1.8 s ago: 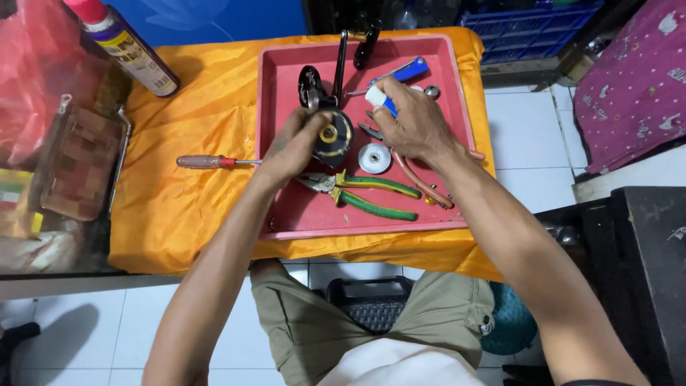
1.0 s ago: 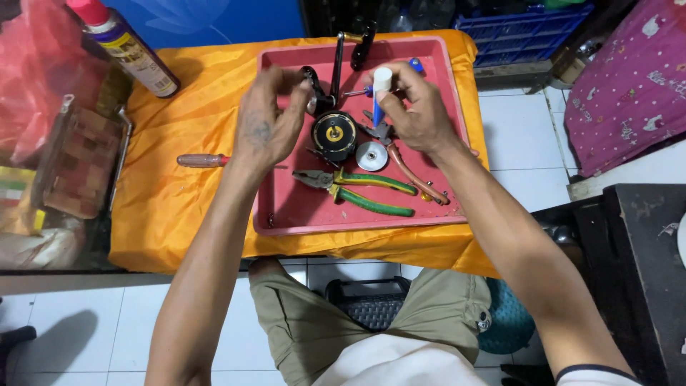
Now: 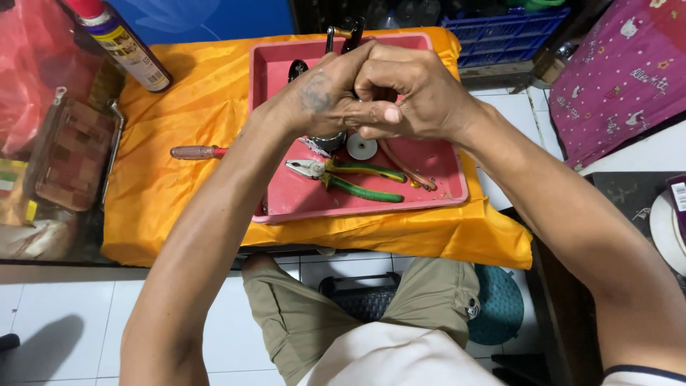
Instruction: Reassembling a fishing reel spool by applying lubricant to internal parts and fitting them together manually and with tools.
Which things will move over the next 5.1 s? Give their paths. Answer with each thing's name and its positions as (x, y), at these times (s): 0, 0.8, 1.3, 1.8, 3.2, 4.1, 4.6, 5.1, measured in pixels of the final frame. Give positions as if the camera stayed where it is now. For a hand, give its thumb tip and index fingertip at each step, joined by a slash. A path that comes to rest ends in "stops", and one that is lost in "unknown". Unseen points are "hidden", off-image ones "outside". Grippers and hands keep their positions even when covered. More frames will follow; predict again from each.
blue lubricant tube: hidden hidden (355, 141) (361, 159) hidden (369, 133) (372, 189) (365, 136)
white tube cap: hidden hidden (371, 140) (378, 160) (366, 139) (381, 166) (391, 184) (378, 128)
left hand: (402, 121)/(382, 83) (379, 147)/(352, 146) (378, 193)/(350, 147) (384, 199)/(355, 171) (363, 128)/(349, 122) (383, 142)/(368, 129) (402, 203)/(381, 214) (362, 145)/(355, 125)
right hand: (349, 129)/(368, 101) (343, 149)/(360, 133) (358, 152)/(373, 136) (366, 172)/(364, 155) (357, 149)/(370, 134) (368, 98)/(384, 134) (380, 194)/(414, 176) (390, 100)/(383, 151)

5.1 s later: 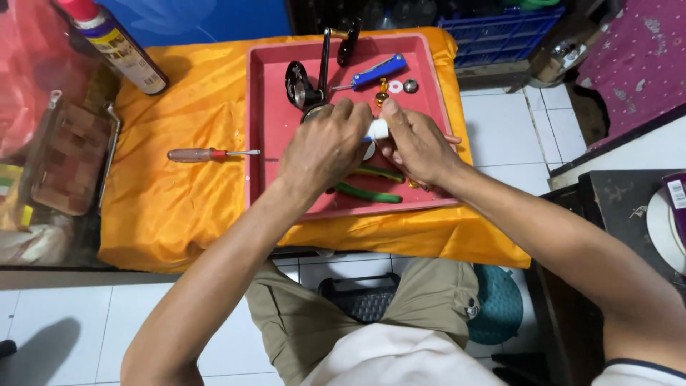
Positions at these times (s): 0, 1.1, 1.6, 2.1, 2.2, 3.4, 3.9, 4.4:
blue lubricant tube: (366, 137) (350, 144) (346, 143) (287, 115) (286, 113) (300, 118) (291, 107) (295, 101)
white tube cap: (378, 130) (367, 133) (363, 125) (384, 119) (384, 119) (367, 133) (365, 131) (367, 125)
left hand: (362, 146)/(356, 127) (382, 181)/(362, 162) (377, 155)/(361, 146) (313, 130)/(301, 118) (311, 124)/(296, 113) (289, 127)/(302, 120) (292, 117)/(300, 97) (293, 112)/(302, 87)
right hand: (391, 102)/(383, 153) (359, 134)/(358, 123) (358, 131)/(353, 102) (376, 110)/(358, 99) (362, 127)/(347, 107) (335, 137)/(328, 119) (334, 139)/(326, 105) (337, 134)/(325, 88)

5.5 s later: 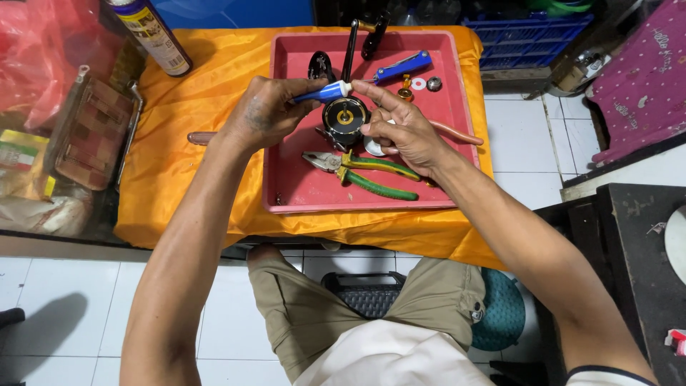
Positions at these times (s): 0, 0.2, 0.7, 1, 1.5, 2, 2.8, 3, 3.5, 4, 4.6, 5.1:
blue lubricant tube: (324, 92) (324, 93) (322, 93) (309, 89) (317, 94) (320, 96) (318, 95) (319, 93) (323, 87) (323, 84) (319, 84) (327, 77)
white tube cap: (391, 122) (391, 121) (390, 121) (390, 129) (385, 135) (382, 139) (381, 132) (382, 133) (384, 125) (387, 126) (385, 136) (386, 127)
left hand: (313, 101)/(326, 82) (313, 100)/(326, 82) (312, 103)/(324, 85) (305, 102)/(308, 76) (320, 105)/(319, 77) (324, 108)/(319, 74) (321, 106)/(310, 68) (323, 104)/(312, 67) (326, 97)/(315, 59) (325, 95)/(312, 58) (322, 96)/(307, 58) (330, 87)/(314, 50)
right hand: (363, 130)/(356, 84) (364, 130)/(357, 84) (363, 129)/(354, 86) (362, 140)/(350, 110) (361, 146)/(347, 116) (362, 146)/(347, 111) (356, 141)/(347, 113) (355, 143)/(348, 126) (364, 137)/(348, 115) (367, 141)/(345, 117) (362, 150)/(344, 115) (365, 116)/(349, 117)

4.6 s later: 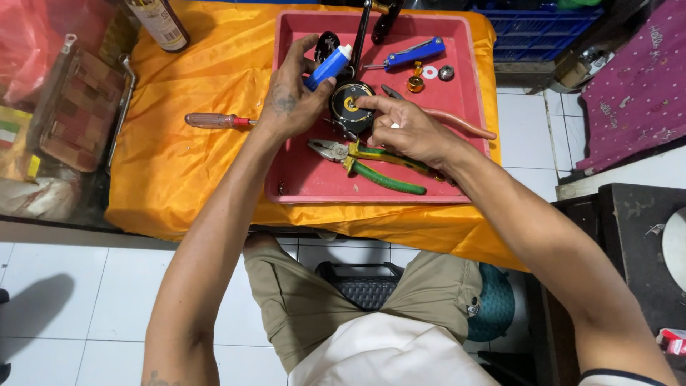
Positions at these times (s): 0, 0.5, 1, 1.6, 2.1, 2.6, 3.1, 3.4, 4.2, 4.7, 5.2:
blue lubricant tube: (328, 68) (337, 60) (316, 50) (320, 69) (328, 53) (331, 63) (348, 74) (352, 72) (372, 82) (362, 72) (363, 72)
white tube cap: (396, 125) (397, 116) (398, 107) (403, 116) (400, 105) (426, 88) (423, 90) (421, 102) (407, 58) (402, 56) (395, 62)
left hand: (330, 81)/(317, 37) (340, 71)/(324, 30) (322, 59)/(295, 20) (323, 79)/(298, 44) (332, 62)/(308, 30) (335, 75)/(321, 34) (350, 88)/(342, 43) (356, 85)/(347, 39) (376, 97)/(374, 59) (368, 87)/(368, 57) (364, 86)/(369, 52)
right hand: (371, 140)/(353, 102) (375, 104)/(358, 104) (382, 85)/(364, 107) (385, 95)/(365, 109) (381, 75)/(367, 110) (416, 71)/(386, 66) (425, 60)/(376, 47) (414, 87)/(380, 52) (398, 56)/(393, 27) (401, 60)/(395, 24) (395, 76)/(398, 20)

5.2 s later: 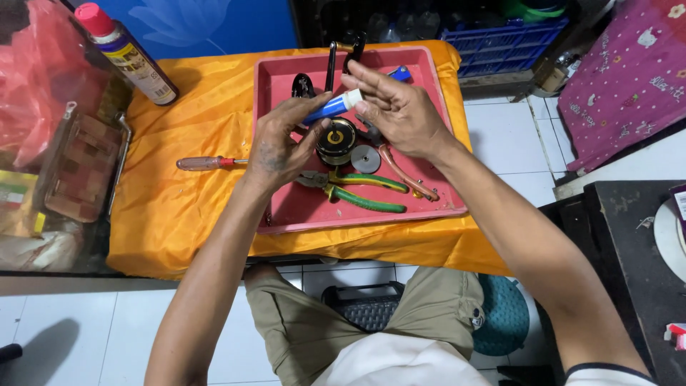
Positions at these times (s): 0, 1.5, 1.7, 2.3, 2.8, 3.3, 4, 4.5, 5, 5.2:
blue lubricant tube: (327, 109) (323, 107) (313, 97) (322, 100) (239, 119) (238, 139) stops
white tube cap: (353, 99) (339, 106) (337, 95) (344, 102) (239, 102) (249, 120) stops
black and gold fishing reel: (334, 133) (334, 133) (334, 133) (334, 133) (334, 133) (334, 133) (334, 133) (336, 133) (357, 85) (345, 90)
red-handled flat screwdriver: (214, 163) (214, 163) (214, 163) (214, 163) (214, 163) (214, 163) (233, 136) (221, 153) stops
left hand: (330, 121)/(330, 92) (303, 107)/(317, 95) (305, 106)/(311, 82) (315, 96)/(320, 88) (247, 129)/(236, 125) (220, 160)/(218, 133) (241, 142)/(227, 135) (256, 106)/(224, 89) (300, 54)/(365, 92) (317, 60)/(362, 70)
right hand: (355, 110)/(352, 63) (334, 107)/(333, 121) (336, 101)/(334, 90) (345, 79)/(345, 122) (370, 104)/(370, 104) (371, 110)/(370, 107) (359, 135)/(365, 107) (333, 161)/(326, 106) (345, 122)/(364, 26) (337, 124)/(350, 33)

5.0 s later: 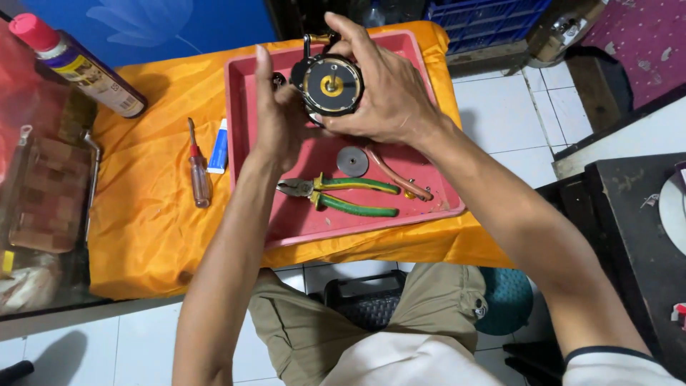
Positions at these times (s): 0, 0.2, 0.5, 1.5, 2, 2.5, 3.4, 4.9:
black and gold fishing reel: (330, 85) (317, 92) (287, 90) (291, 92) (282, 99) (285, 104) (303, 82) (300, 92)
green and yellow pliers: (336, 195) (336, 195) (331, 193) (205, 176) (158, 206) (184, 177) stops
orange-handled pliers: (393, 165) (393, 165) (393, 165) (393, 165) (393, 165) (382, 189) (138, 151) (171, 182)
left hand: (258, 58)/(341, 91) (280, 62)/(334, 66) (238, 66)/(305, 71) (247, 69)/(284, 64) (242, 78)/(281, 75) (242, 81)/(276, 74) (266, 78)/(304, 78) (257, 74)/(295, 70)
right hand: (322, 124)/(330, 17) (313, 128)/(315, 27) (333, 206)/(342, 169) (180, 208)/(168, 139) (131, 179)/(145, 145) (343, 142)/(329, 130) (216, 129)/(238, 147) (302, 125)/(315, 62)

